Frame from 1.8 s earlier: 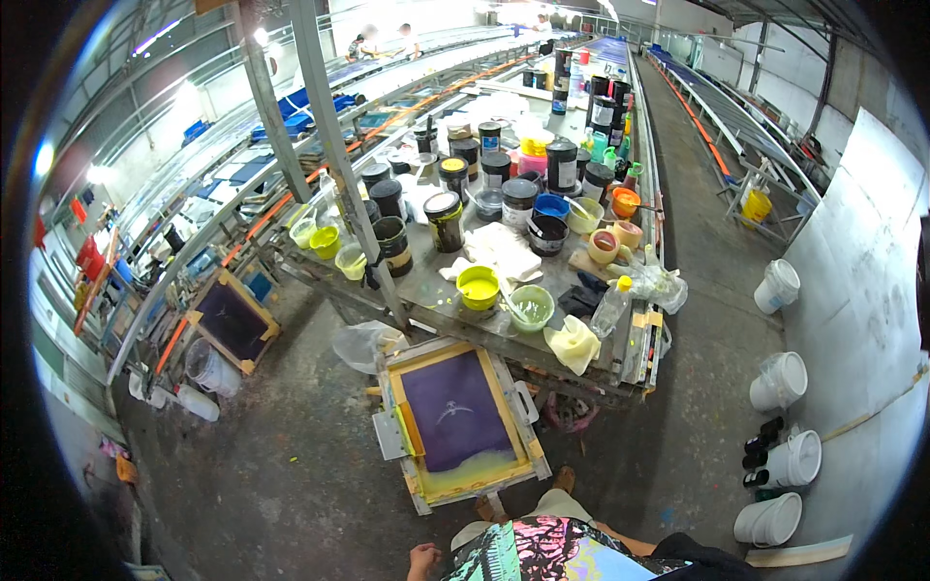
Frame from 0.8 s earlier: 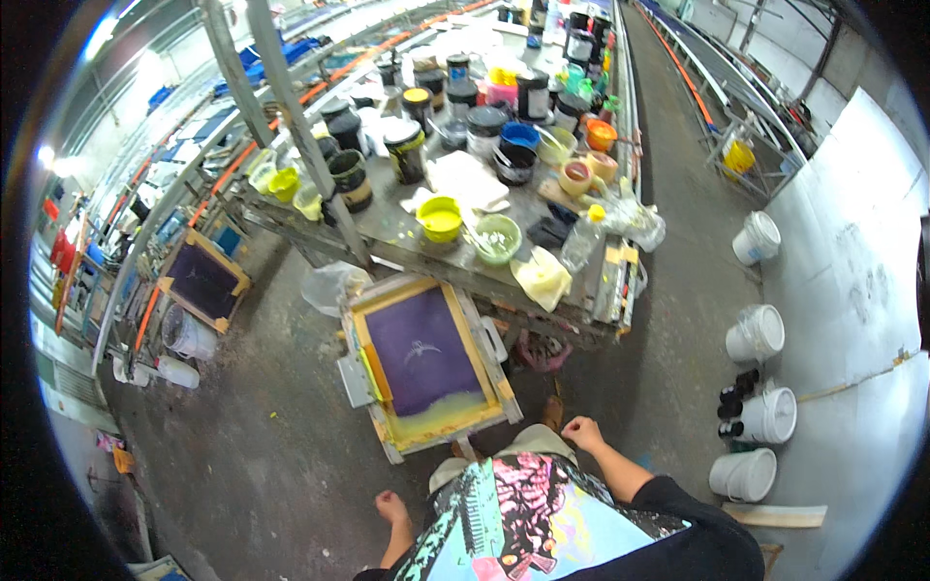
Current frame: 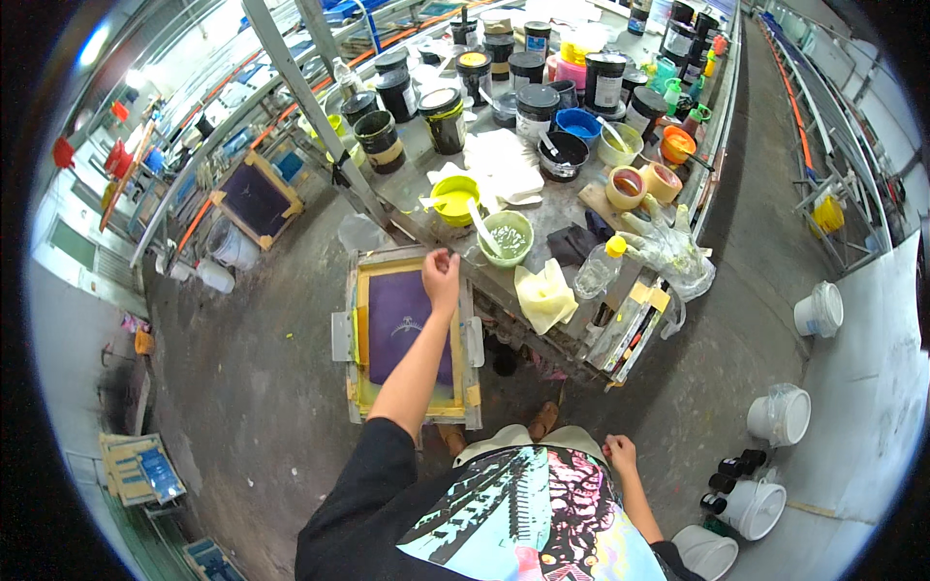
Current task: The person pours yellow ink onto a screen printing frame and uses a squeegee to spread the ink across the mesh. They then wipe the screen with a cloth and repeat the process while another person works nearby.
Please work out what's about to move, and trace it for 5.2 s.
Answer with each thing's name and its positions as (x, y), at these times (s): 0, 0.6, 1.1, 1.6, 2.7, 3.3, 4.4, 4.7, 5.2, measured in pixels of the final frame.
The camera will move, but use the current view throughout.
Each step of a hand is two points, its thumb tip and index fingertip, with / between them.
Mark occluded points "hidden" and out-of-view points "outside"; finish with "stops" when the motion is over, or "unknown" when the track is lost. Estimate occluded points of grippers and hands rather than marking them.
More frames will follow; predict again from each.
translucent tub of pale yellow ink: (337, 156) (337, 156) (337, 156) (337, 156) (337, 156) (337, 156) (305, 202) (273, 322) (279, 468)
white stirring spatula: hidden hidden hidden hidden (349, 148) (349, 148) (309, 197) (277, 328) (284, 485)
left hand: (451, 257)/(442, 255) (449, 404)/(440, 398) (438, 533)/(437, 533) (349, 528)/(352, 525) (243, 393)/(246, 392) (312, 223)/(311, 202) (309, 224)/(319, 202) (276, 340)/(299, 313) (282, 473)/(318, 455)
right hand: (609, 436)/(607, 442) (628, 456)/(630, 461) (517, 433)/(516, 431) (438, 451)/(443, 454) (297, 344)/(301, 345) (308, 339)/(321, 338) (289, 383)/(300, 381) (281, 409)/(294, 408) (316, 517)/(339, 515)

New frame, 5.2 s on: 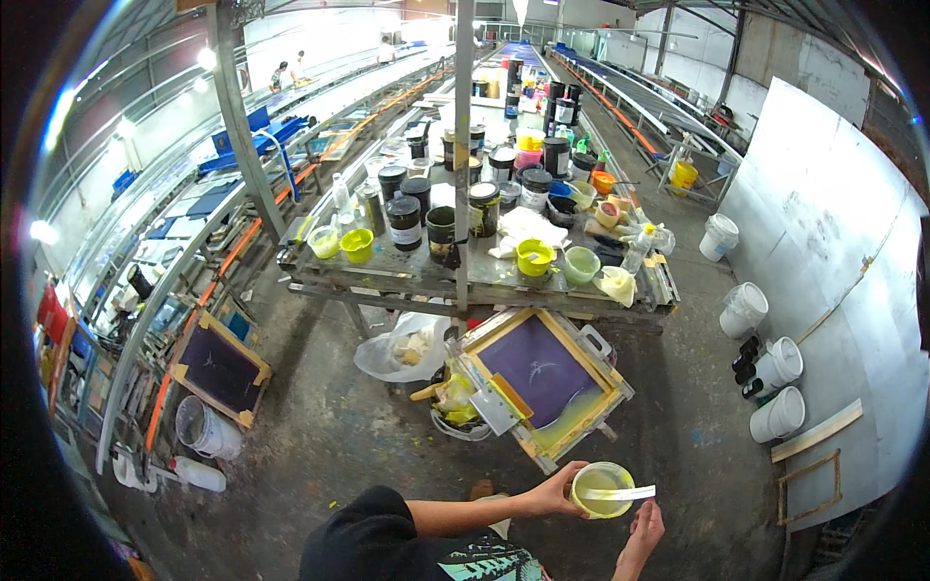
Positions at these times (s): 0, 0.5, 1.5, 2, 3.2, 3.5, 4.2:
translucent tub of pale yellow ink: (602, 491) (664, 458) (651, 392) (646, 415) (577, 543) (596, 533) (543, 493)
metal-handled squeegee with amber blade: (500, 404) (500, 404) (500, 404) (500, 404) (488, 417) (489, 423) (511, 371)
white stirring spatula: (620, 494) (678, 461) (691, 380) (687, 393) (565, 555) (583, 545) (530, 503)
left hand: (588, 513)/(597, 467) (651, 486)/(656, 441) (656, 416)/(621, 395) (652, 431)/(610, 419) (604, 537)/(566, 555) (622, 528)/(589, 548) (560, 499)/(515, 502)
right hand: (649, 500)/(646, 494) (699, 455)/(700, 449) (682, 390)/(677, 387) (678, 390)/(673, 391) (474, 422)/(464, 414) (471, 429)/(474, 415) (532, 367)/(523, 359)

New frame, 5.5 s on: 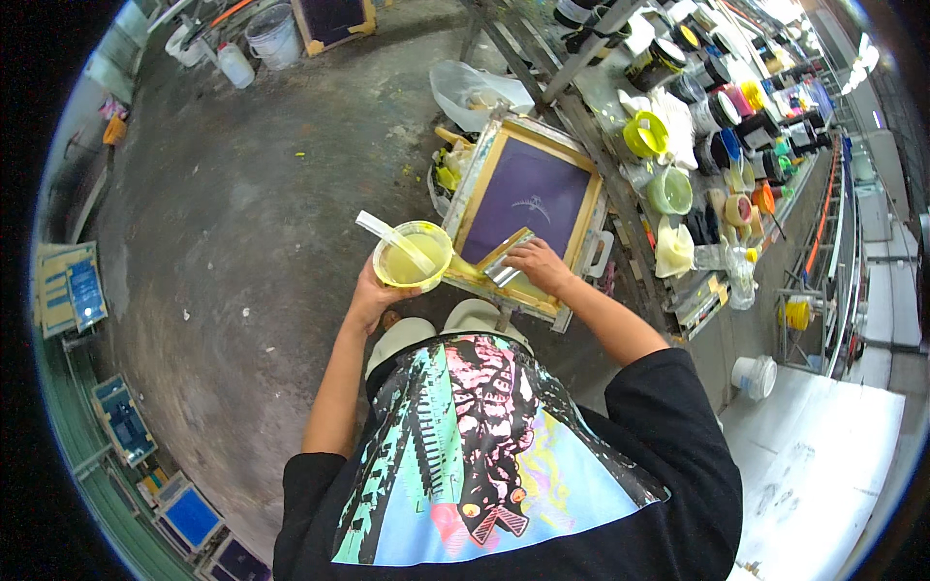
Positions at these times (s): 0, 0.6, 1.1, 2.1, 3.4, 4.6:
translucent tub of pale yellow ink: (411, 257) (431, 278) (442, 280) (552, 227) (507, 208) (513, 209)
metal-handled squeegee with amber blade: (506, 259) (514, 254) (510, 265) (635, 232) (602, 249) (604, 232)
white stirring spatula: (392, 240) (414, 262) (427, 264) (546, 182) (489, 167) (505, 187)
left hand: (421, 292)/(400, 245) (439, 307)/(419, 264) (448, 309)/(427, 264) (561, 256)/(546, 201) (521, 238)/(490, 182) (527, 241)/(498, 182)
right hand: (525, 267)/(507, 264) (523, 251)/(524, 232) (521, 253)/(515, 246) (630, 278)/(663, 263) (609, 277)/(615, 257) (612, 264)/(628, 238)

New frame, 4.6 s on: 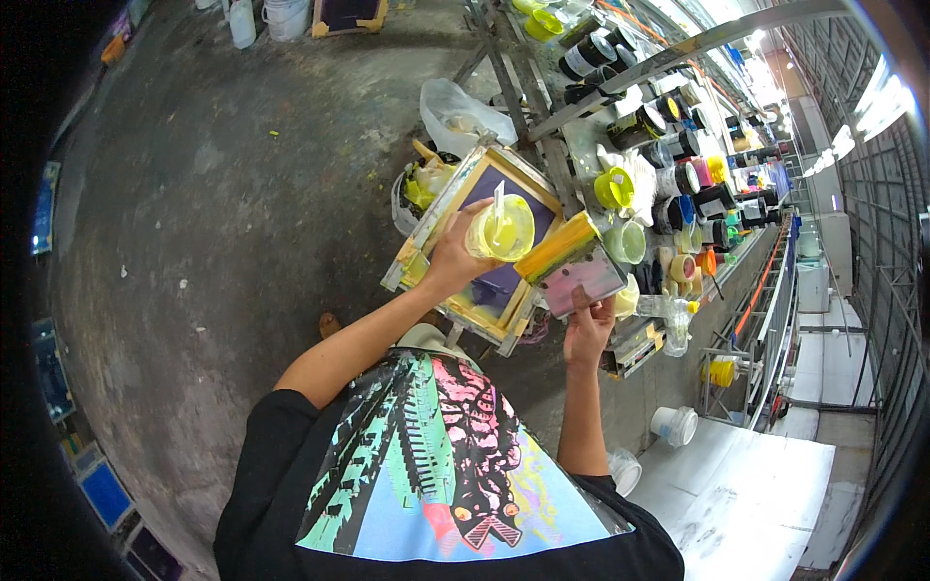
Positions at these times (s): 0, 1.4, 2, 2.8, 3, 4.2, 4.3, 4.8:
translucent tub of pale yellow ink: (500, 229) (500, 202) (440, 174) (370, 239) (378, 237) (412, 278) (426, 277) (522, 256)
metal-handled squeegee with amber blade: (571, 266) (539, 254) (511, 244) (445, 254) (462, 271) (474, 282) (488, 276) (597, 258)
white stirring spatula: (497, 208) (484, 180) (420, 157) (350, 229) (359, 225) (403, 263) (420, 259) (518, 229)
left hand: (506, 261)/(492, 202) (510, 241)/(487, 185) (452, 210)/(423, 161) (387, 271)/(353, 230) (393, 269)/(363, 226) (413, 307)/(397, 260) (423, 304)/(415, 256) (517, 282)/(515, 233)
right hand: (578, 293)/(594, 273) (559, 262)/(553, 251) (523, 262)/(526, 252) (457, 262)/(441, 257) (475, 281)/(460, 278) (487, 270)/(479, 264) (504, 264)/(496, 256) (604, 289)/(629, 276)

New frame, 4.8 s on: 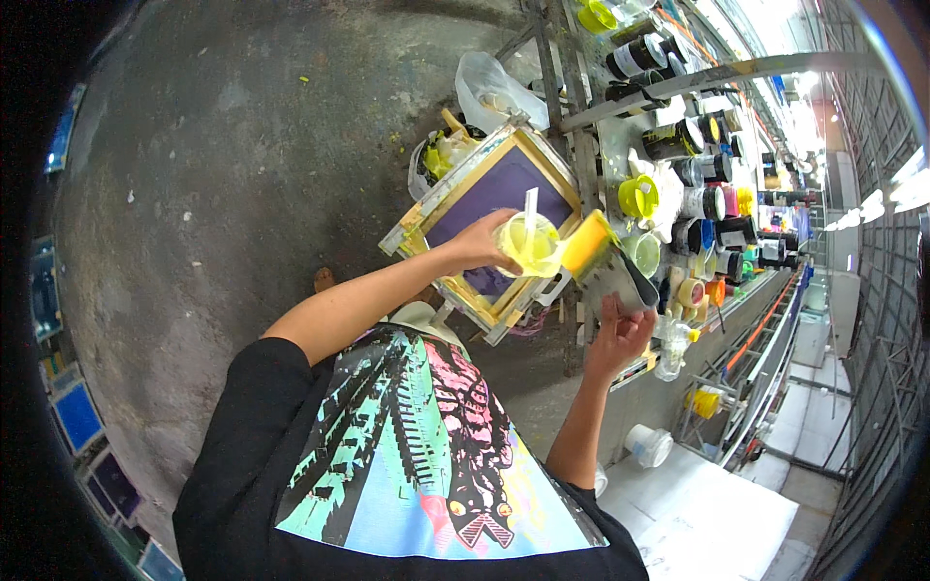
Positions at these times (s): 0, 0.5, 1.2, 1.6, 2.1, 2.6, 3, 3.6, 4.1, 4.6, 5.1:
translucent tub of pale yellow ink: (529, 245) (558, 212) (543, 186) (523, 173) (512, 211) (515, 191) (521, 191) (562, 148) (501, 228) (521, 160) (499, 202)
metal-handled squeegee with amber blade: (607, 264) (617, 255) (603, 260) (597, 249) (618, 240) (608, 243) (605, 244) (569, 245) (567, 229) (538, 259) (597, 239)
white stirring spatula: (530, 216) (569, 169) (551, 135) (519, 130) (500, 174) (510, 164) (517, 171) (551, 114) (488, 200) (504, 137) (487, 173)
left hand: (519, 272)/(527, 221) (565, 240)/(558, 184) (552, 215)/(535, 155) (534, 211)/(511, 137) (511, 244)/(505, 186) (517, 231)/(504, 161) (518, 229)/(507, 159) (556, 195)/(540, 114) (496, 269)/(492, 201) (521, 202)/(506, 135) (497, 237)/(488, 171)
right hand: (609, 299)/(637, 291) (605, 291)/(632, 283) (599, 276)/(614, 260) (595, 276)/(613, 259) (626, 270)/(650, 255) (609, 274)/(643, 257) (605, 274)/(632, 257) (578, 268)/(590, 258) (583, 247)/(574, 236) (559, 266)/(550, 254) (593, 267)/(608, 257)

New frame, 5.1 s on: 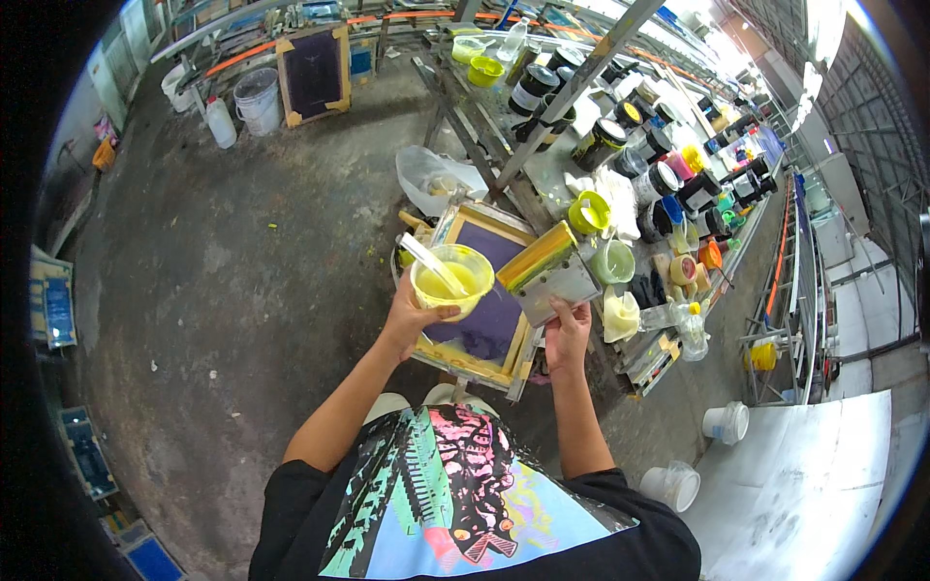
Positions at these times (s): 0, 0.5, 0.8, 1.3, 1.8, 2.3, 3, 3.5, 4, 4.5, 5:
translucent tub of pale yellow ink: (450, 282) (488, 263) (489, 259) (380, 269) (330, 321) (375, 296) (364, 309) (343, 318) (349, 320) (357, 311) (336, 335)
metal-handled squeegee with amber blade: (549, 273) (555, 271) (557, 281) (479, 273) (468, 238) (477, 314) (467, 383) (493, 266) (473, 306) (441, 321) (432, 333)
white stirring spatula: (432, 263) (468, 235) (469, 227) (353, 248) (309, 309) (353, 281) (347, 292) (324, 305) (330, 308) (336, 295) (317, 325)
left hand: (459, 310)/(434, 260) (494, 287)/(471, 239) (494, 289)/(469, 229) (387, 299)/(361, 249) (343, 352)/(313, 313) (382, 328)/(356, 282) (368, 337)/(351, 295) (348, 349)/(327, 309) (358, 351)/(334, 310) (363, 341)/(341, 298) (347, 364)/(325, 323)
right hand: (555, 298)/(567, 284) (545, 303)/(558, 285) (548, 304)/(562, 284) (502, 288)/(489, 265) (480, 247)/(474, 237) (494, 322)/(478, 317) (478, 402)/(471, 381) (506, 279)/(499, 264) (488, 319)/(480, 305) (456, 337)/(449, 318) (450, 344)/(436, 331)

